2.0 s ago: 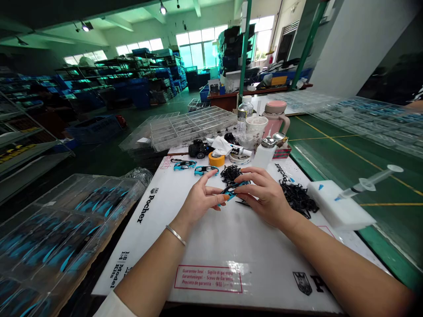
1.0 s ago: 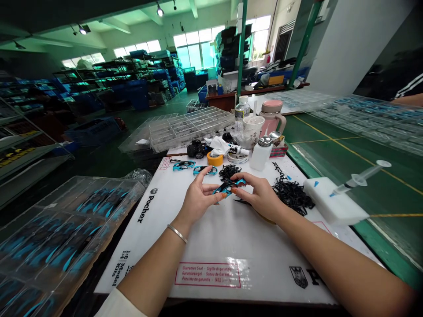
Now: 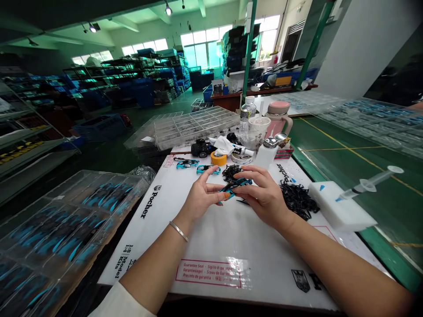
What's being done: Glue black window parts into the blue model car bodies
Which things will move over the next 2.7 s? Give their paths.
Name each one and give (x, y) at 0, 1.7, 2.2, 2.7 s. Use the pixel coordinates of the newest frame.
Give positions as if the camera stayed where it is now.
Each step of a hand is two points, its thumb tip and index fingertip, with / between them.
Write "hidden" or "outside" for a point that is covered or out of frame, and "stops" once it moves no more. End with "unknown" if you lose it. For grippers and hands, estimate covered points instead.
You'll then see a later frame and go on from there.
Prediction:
blue model car body: (235, 187) (114, 150) (84, 187) hidden
left hand: (232, 193)/(217, 167) (114, 160)/(94, 149) (89, 185)/(86, 183) (131, 166)/(136, 160)

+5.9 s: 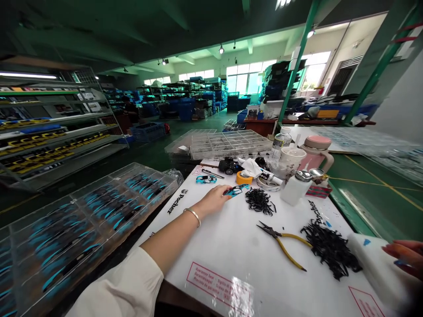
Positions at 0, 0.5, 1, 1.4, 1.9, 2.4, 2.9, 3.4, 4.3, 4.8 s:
blue model car body: (237, 190) (217, 181) (254, 200) (263, 221) (265, 228) stops
clear glue syringe: hidden hidden (389, 210) (338, 224) (329, 239) (318, 239) (314, 238) stops
left hand: (228, 195)/(230, 188) (217, 183)/(218, 180) (247, 209)/(249, 202) (256, 226)/(257, 222) (260, 234)/(260, 230) (258, 234)/(259, 231) (258, 234)/(259, 231) (260, 235)/(262, 232) (258, 233)/(259, 230) (258, 232)/(259, 230)

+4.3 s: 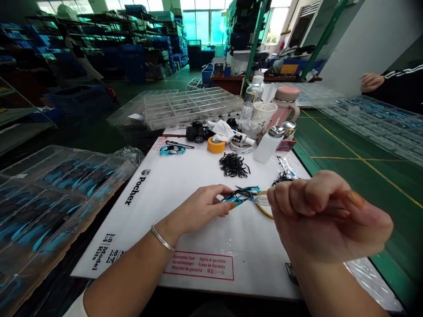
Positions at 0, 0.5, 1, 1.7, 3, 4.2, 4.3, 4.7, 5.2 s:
blue model car body: (241, 195) (241, 196) (238, 195) (255, 206) (256, 206) (256, 205) (256, 204) (254, 202) (242, 190)
clear glue syringe: (313, 205) (313, 205) (363, 173) (322, 190) (321, 191) (323, 191) (323, 191) (326, 190) outside
left hand: (236, 203)/(237, 198) (236, 202)/(236, 197) (235, 206)/(236, 190) (234, 204)/(254, 189) (235, 203)/(254, 191) (234, 203)/(252, 190) (234, 204)/(252, 190) (230, 201)/(250, 188) (229, 198)/(231, 171)
right hand: (353, 195)/(323, 214) (353, 196)/(319, 217) outside/(412, 178) (380, 167)/(348, 190) (371, 169)/(344, 192) (366, 171)/(349, 193) (367, 171)/(348, 193) (379, 169)/(354, 191) unknown

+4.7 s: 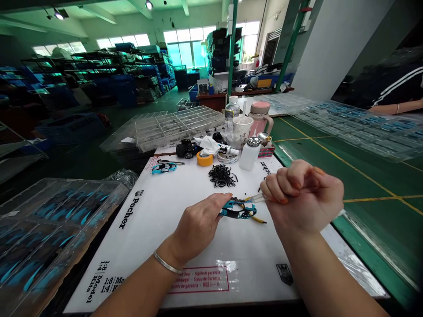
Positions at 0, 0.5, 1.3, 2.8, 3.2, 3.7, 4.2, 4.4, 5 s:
blue model car body: (237, 209) (227, 199) (214, 184) (214, 184) (214, 185) (218, 186) (219, 188) stops
clear glue syringe: (286, 191) (403, 184) (343, 179) stops
small black window part: hidden hidden hidden (273, 184) (243, 193) (225, 194) stops
left hand: (217, 210)/(232, 196) (217, 208)/(215, 183) (213, 199)/(201, 175) (212, 201)/(202, 176) (212, 200)/(201, 176) (220, 202)/(205, 177) (220, 204)/(207, 178) (220, 205)/(207, 178) (222, 207)/(211, 180)
right hand: (311, 171)/(301, 189) outside (352, 178)/(359, 173) (282, 185)/(275, 187) (244, 188)/(246, 187) (226, 191)/(232, 192) (225, 190)/(230, 190) (225, 191)/(227, 194) (226, 190)/(232, 200)

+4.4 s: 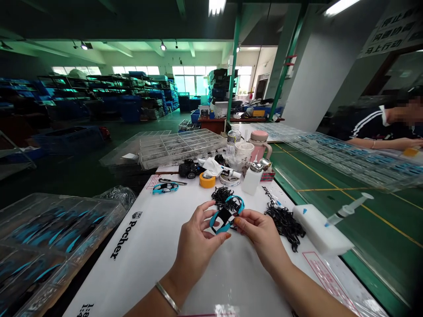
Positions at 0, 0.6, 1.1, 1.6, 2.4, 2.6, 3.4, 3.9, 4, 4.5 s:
blue model car body: (227, 214) (229, 216) (229, 218) (227, 215) (217, 212) (224, 221) (234, 238) (231, 231) (232, 231) (237, 239)
small black window part: hidden hidden hidden hidden (240, 199) (242, 201) (238, 212) hidden hidden hidden
left hand: (228, 233)/(214, 202) (230, 236)/(218, 205) (232, 233)/(216, 206) (227, 231)/(210, 200) (210, 225)/(203, 191) (215, 231)/(211, 195) (220, 241)/(232, 210) (216, 234)/(235, 214) (216, 234)/(236, 215) (221, 237)/(241, 224)
right hand: (234, 218)/(234, 221) (235, 217)/(240, 228) (235, 218)/(235, 240) (253, 208)/(246, 218) (241, 198)/(242, 201) (243, 199)/(241, 199) (242, 216)/(236, 211) (238, 222)/(232, 222) (238, 223)/(233, 224) (238, 235)/(225, 217)

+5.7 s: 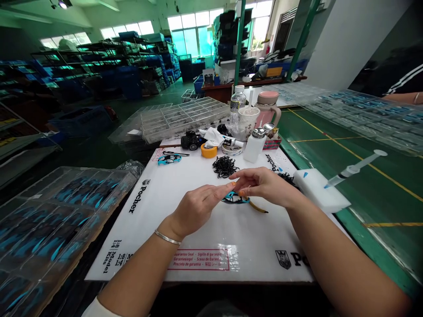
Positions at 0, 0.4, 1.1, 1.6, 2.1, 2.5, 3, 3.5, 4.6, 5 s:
blue model car body: (235, 196) (234, 196) (228, 193) (219, 183) (220, 185) (218, 186) (222, 185) (221, 183) (190, 155) (187, 156)
left hand: (218, 198)/(235, 187) (216, 197)/(232, 184) (216, 196)/(224, 173) (219, 190)/(206, 167) (217, 189)/(207, 167) (215, 188)/(207, 166) (213, 188)/(206, 165) (212, 185)/(206, 166) (180, 163)/(175, 156) (179, 166)/(175, 156)
right hand: (239, 194)/(230, 181) (234, 194)/(231, 193) (237, 184)/(235, 183) (228, 189)/(225, 185) (226, 188)/(222, 188) (226, 188)/(222, 187) (237, 174)/(233, 170) (239, 173)/(236, 173) (218, 122)/(218, 126) unknown

